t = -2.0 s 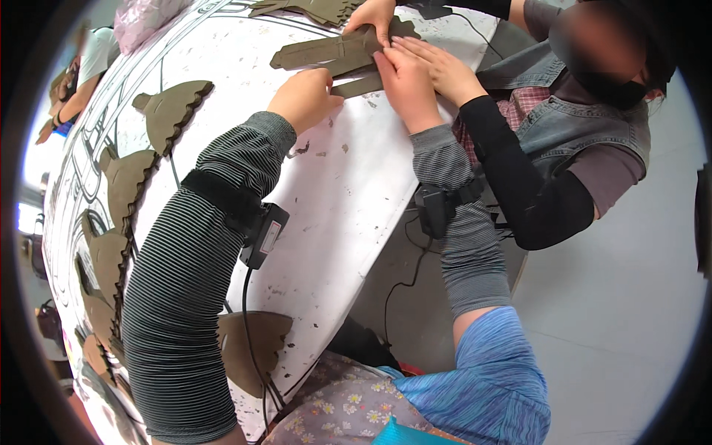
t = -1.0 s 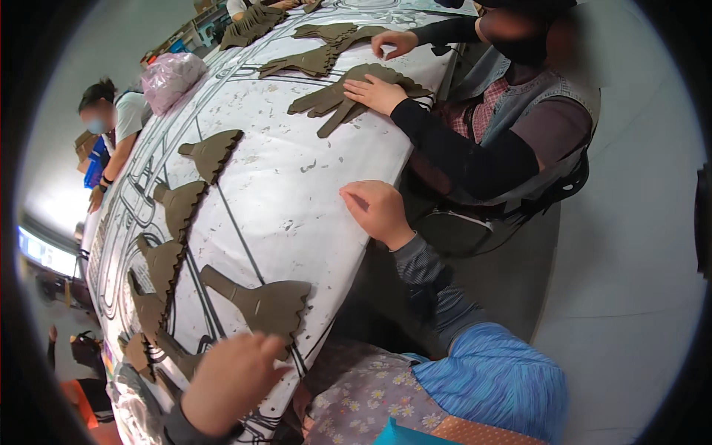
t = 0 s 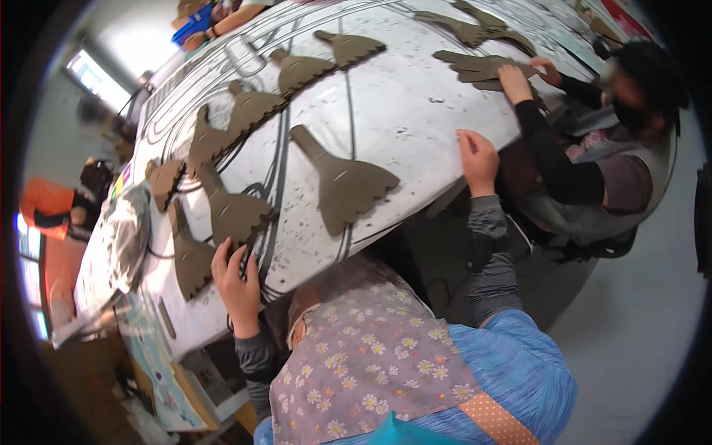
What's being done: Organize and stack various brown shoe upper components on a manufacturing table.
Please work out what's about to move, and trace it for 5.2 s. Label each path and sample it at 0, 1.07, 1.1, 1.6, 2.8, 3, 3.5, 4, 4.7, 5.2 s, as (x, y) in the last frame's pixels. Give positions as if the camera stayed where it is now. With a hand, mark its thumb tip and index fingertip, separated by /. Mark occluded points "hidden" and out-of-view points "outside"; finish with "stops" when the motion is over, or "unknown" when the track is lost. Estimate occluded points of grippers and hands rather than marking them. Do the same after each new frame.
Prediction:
left hand: (249, 259)/(241, 249) (259, 254)/(251, 247) (259, 254)/(251, 247) (171, 315)/(165, 319) (163, 339)/(158, 347) (164, 337)/(158, 343) (167, 339)/(164, 341) (169, 345)/(167, 346) (170, 343)/(168, 342) (173, 340)/(171, 339)
right hand: (461, 134)/(460, 132) (471, 131)/(468, 127) (471, 131)/(468, 127) (471, 129)/(467, 126) (463, 137)/(460, 134) (462, 129)/(460, 128) (344, 58)/(347, 51) (264, 109)/(262, 114) (182, 186)/(176, 184) (202, 232)/(200, 238)

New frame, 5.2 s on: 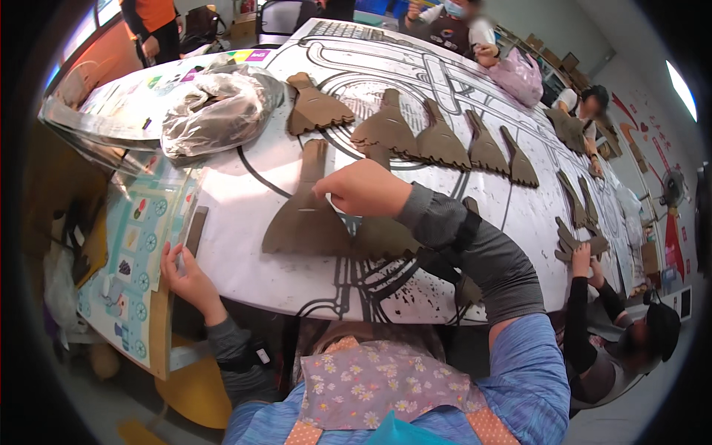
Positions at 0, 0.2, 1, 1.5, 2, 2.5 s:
left hand: (180, 250)/(178, 246) (179, 250)/(177, 247) (168, 246)/(165, 242) (164, 237)/(155, 236) (167, 226)/(160, 226) (160, 220)/(154, 221)
right hand: (340, 198)/(328, 199) (386, 213)/(374, 210) (483, 252)/(481, 245) (500, 255)/(501, 248) (501, 258)/(500, 253) (502, 259)/(501, 254)

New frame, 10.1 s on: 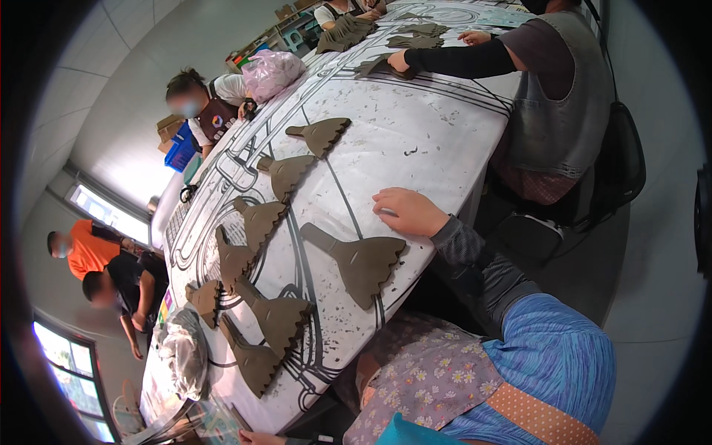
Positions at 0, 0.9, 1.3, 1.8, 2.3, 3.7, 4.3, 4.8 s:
right hand: (382, 214)/(380, 210) (349, 62)/(324, 50) (490, 18)/(501, 12) (378, 92)/(367, 86) (437, 118)/(432, 112) (456, 159)/(452, 156) (446, 434)/outside (414, 436)/(404, 434)

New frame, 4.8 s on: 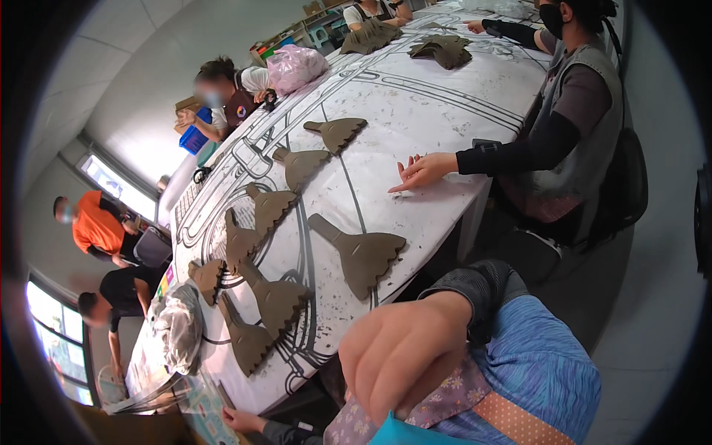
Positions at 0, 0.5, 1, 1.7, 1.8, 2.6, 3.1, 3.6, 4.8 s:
left hand: (222, 407)/(221, 408) (223, 408)/(223, 407) (226, 412)/(226, 412) (230, 406)/(230, 406) (230, 406)/(229, 405) (223, 409)/(223, 410) (224, 411)/(224, 411) (230, 408)/(230, 408) (350, 292)/(338, 273)
right hand: (391, 410)/(382, 406) (383, 222)/(384, 219) (382, 223)/(383, 220) (392, 221)/(392, 218) (392, 221)/(392, 218) (385, 225)/(386, 221) (383, 224)/(384, 220) (393, 219)/(393, 216) (294, 212)/(285, 209)

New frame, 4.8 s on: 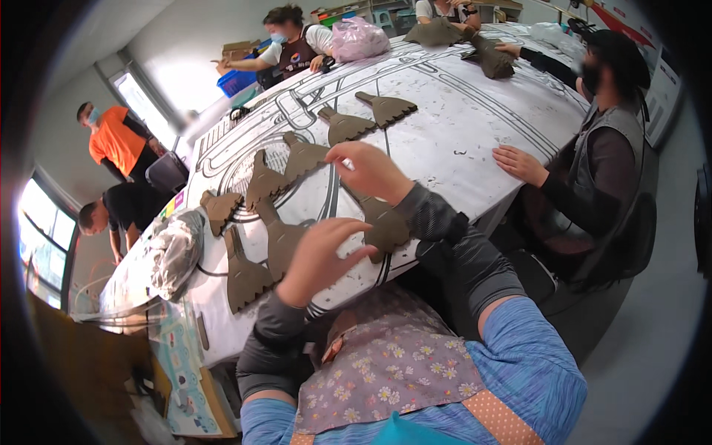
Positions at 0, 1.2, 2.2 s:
left hand: (371, 249)/(366, 228) (411, 226)/(414, 204) (379, 193)/(383, 175)
right hand: (337, 162)/(329, 157) (347, 160)/(347, 160) (359, 192)/(356, 182)

